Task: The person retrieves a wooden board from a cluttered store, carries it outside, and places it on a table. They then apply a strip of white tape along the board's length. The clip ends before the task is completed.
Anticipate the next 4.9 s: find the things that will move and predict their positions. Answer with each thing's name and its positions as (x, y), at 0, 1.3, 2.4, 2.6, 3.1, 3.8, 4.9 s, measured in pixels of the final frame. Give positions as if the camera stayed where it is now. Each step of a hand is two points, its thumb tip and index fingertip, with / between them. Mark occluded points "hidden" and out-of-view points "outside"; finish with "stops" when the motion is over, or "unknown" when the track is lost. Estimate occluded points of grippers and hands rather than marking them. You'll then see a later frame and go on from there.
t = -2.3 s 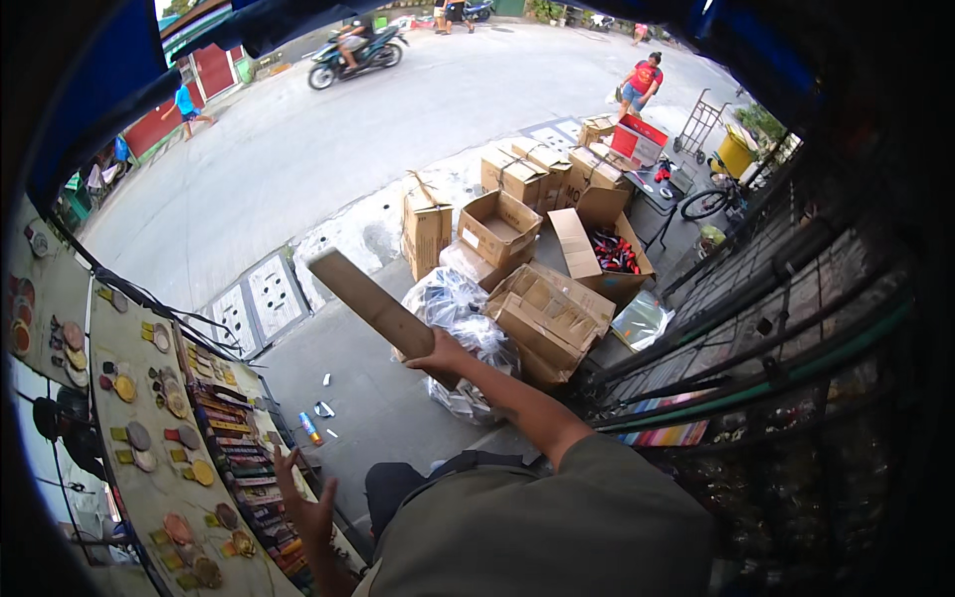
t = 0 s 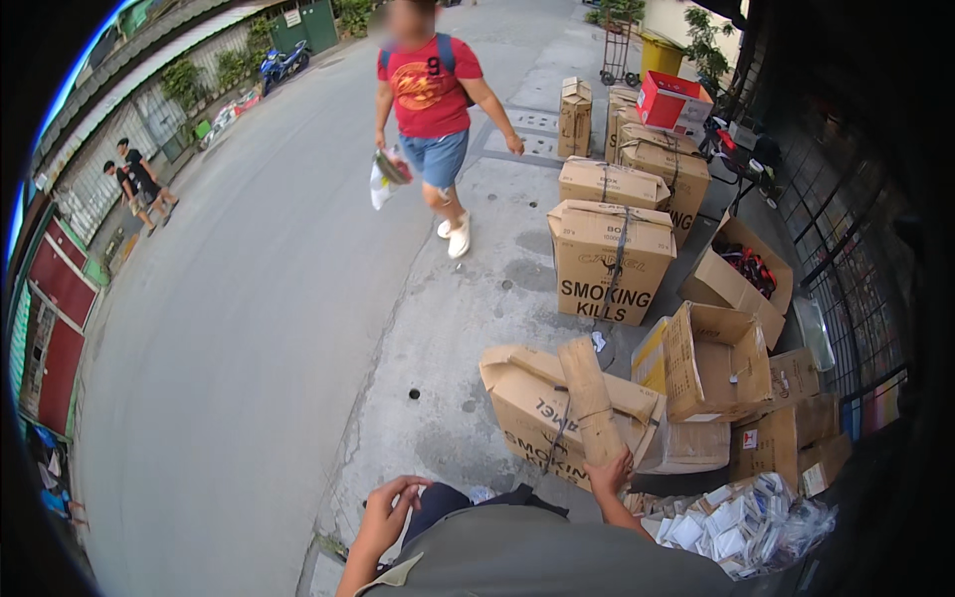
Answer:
wooden board: (591, 403) (517, 208) (540, 109) (554, 88) (580, 92) (617, 85) (691, 109)
left hand: (419, 482)/(427, 477) (404, 146)/(408, 144) (426, 125)/(424, 123) (442, 97)/(440, 96) (522, 67)/(525, 69) (593, 69)/(596, 71) (688, 63)/(689, 62)
right hand: (585, 462)/(624, 441) (513, 211)/(528, 223) (538, 109)/(554, 113) (543, 89)/(560, 90) (561, 88)/(575, 90) (598, 76)/(608, 82) (675, 98)/(673, 103)

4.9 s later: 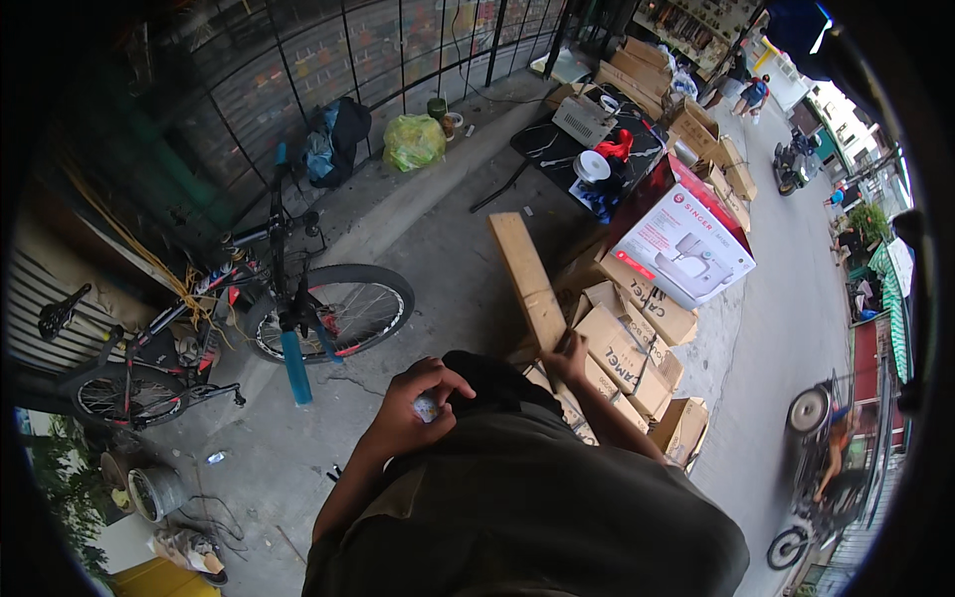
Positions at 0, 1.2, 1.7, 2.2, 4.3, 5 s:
wooden board: (530, 287) (535, 165) (534, 149) stops
black power plug with cord: hidden hidden hidden outside (637, 22) (629, 14)
beige power strip: hidden outside outside outside (452, 10) (452, 10)
left hand: (449, 410)/(464, 396) (460, 32)/(460, 27) outside outside (552, 28)/(550, 25) (619, 25)/(629, 24)
right hand: (536, 352)/(567, 329) (550, 183)/(564, 170) outside outside (626, 25)/(614, 23) (616, 18)/(605, 15)

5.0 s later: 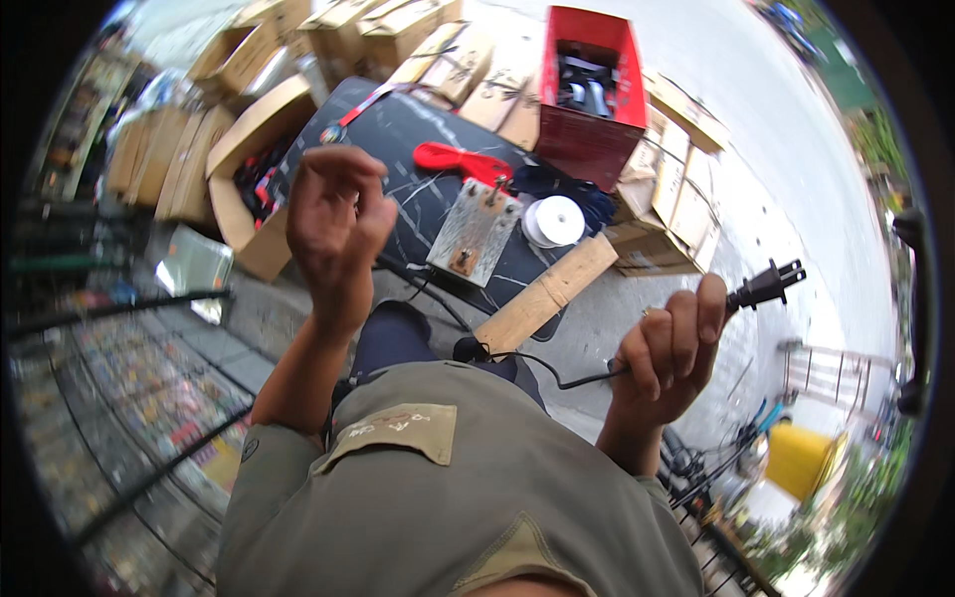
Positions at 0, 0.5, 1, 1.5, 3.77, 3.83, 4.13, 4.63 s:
wooden board: (546, 296) (546, 296) (546, 296) (546, 296) (546, 296) (546, 296) (554, 293) (579, 322)
black power plug with cord: (767, 285) (618, 418) (387, 519) (383, 529) hidden hidden hidden hidden
beige power strip: (390, 549) (390, 549) (390, 549) (398, 530) (410, 548) stops
left hand: (380, 206)/(365, 167) (416, 364)/(451, 344) (426, 529)/(444, 541) (411, 537)/(408, 529) (302, 300)/(290, 299) (301, 301)/(291, 299) (316, 309)/(311, 301) (320, 290)/(326, 289)
right hand: (721, 304)/(706, 335) (572, 434)/(581, 364) (383, 514)/(392, 500) (372, 524)/(377, 508) (476, 391)/(483, 391) (483, 382)/(493, 383) (532, 317)/(565, 325) (551, 333)/(584, 349)

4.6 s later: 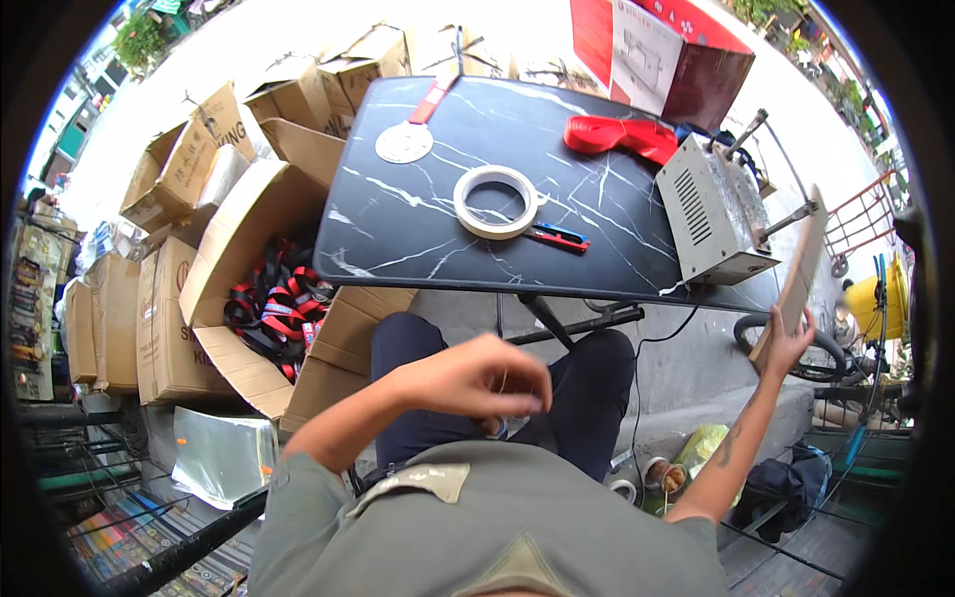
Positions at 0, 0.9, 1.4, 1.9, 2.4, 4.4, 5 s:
wooden board: (795, 281) (568, 219) (593, 223) stops
roll of white tape: (495, 201) (412, 199) (409, 196) (405, 202) (400, 203) (349, 244) (349, 244)
stack of white ribbon spools: (740, 178) (740, 178) (740, 178) (737, 175) (738, 189) (453, 174) (453, 174)
left hand: (536, 406)/(544, 398) (398, 232)/(399, 221) (390, 236)/(395, 217) (381, 245)/(385, 229) (380, 244)/(380, 228) (463, 353)/(436, 294) (455, 330)/(428, 289)
right hand: (775, 309)/(802, 308) (544, 280)/(566, 234) (576, 321)/(610, 268) (723, 205)/(745, 172) (718, 206)/(744, 186) (552, 396)/(573, 354) (588, 362)/(606, 330)

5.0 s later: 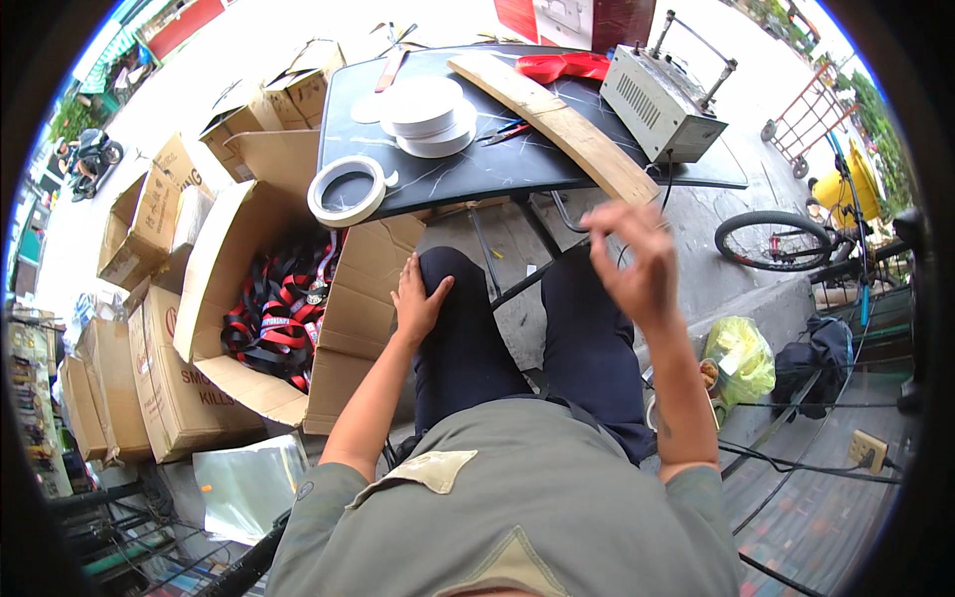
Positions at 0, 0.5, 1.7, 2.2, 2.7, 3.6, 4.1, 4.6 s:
wooden board: (557, 122) (555, 117) (562, 143) (536, 160) (402, 223) (308, 337) (294, 339) (287, 326)
left hand: (456, 282)/(420, 252) (545, 240)/(538, 222) (543, 242)/(530, 240) (506, 251)/(505, 228) (406, 271)/(390, 244) (366, 432)/(338, 225) (303, 425)/(312, 240) (312, 403)/(319, 245)
right hand: (593, 245)/(600, 213) (615, 186)/(627, 163) (653, 215)/(594, 230) (628, 251)/(566, 273) (555, 265)/(497, 316) (545, 355)/(528, 254) (519, 372)/(519, 287) (510, 369)/(508, 281)

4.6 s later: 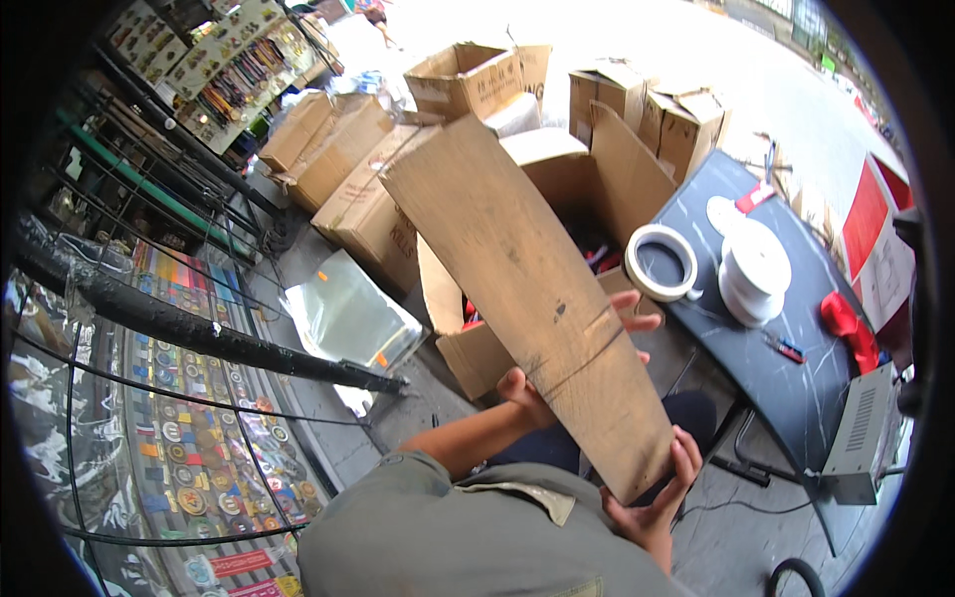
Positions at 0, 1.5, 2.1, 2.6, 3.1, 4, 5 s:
wooden board: (534, 298) (559, 330) (558, 339) (562, 349) (549, 314) (532, 304) (540, 254)
left hand: (507, 379)/(614, 281) (531, 379)/(605, 302) (529, 338)/(592, 293) (545, 313)/(597, 300) (520, 378)/(613, 303) (498, 361)/(594, 278) (479, 243)/(589, 239)
right hand: (603, 488)/(676, 445) (591, 484)/(658, 426) (586, 480)/(657, 418) (580, 489)/(659, 422) (590, 489)/(666, 426) (593, 485)/(667, 429) (584, 483)/(642, 424)

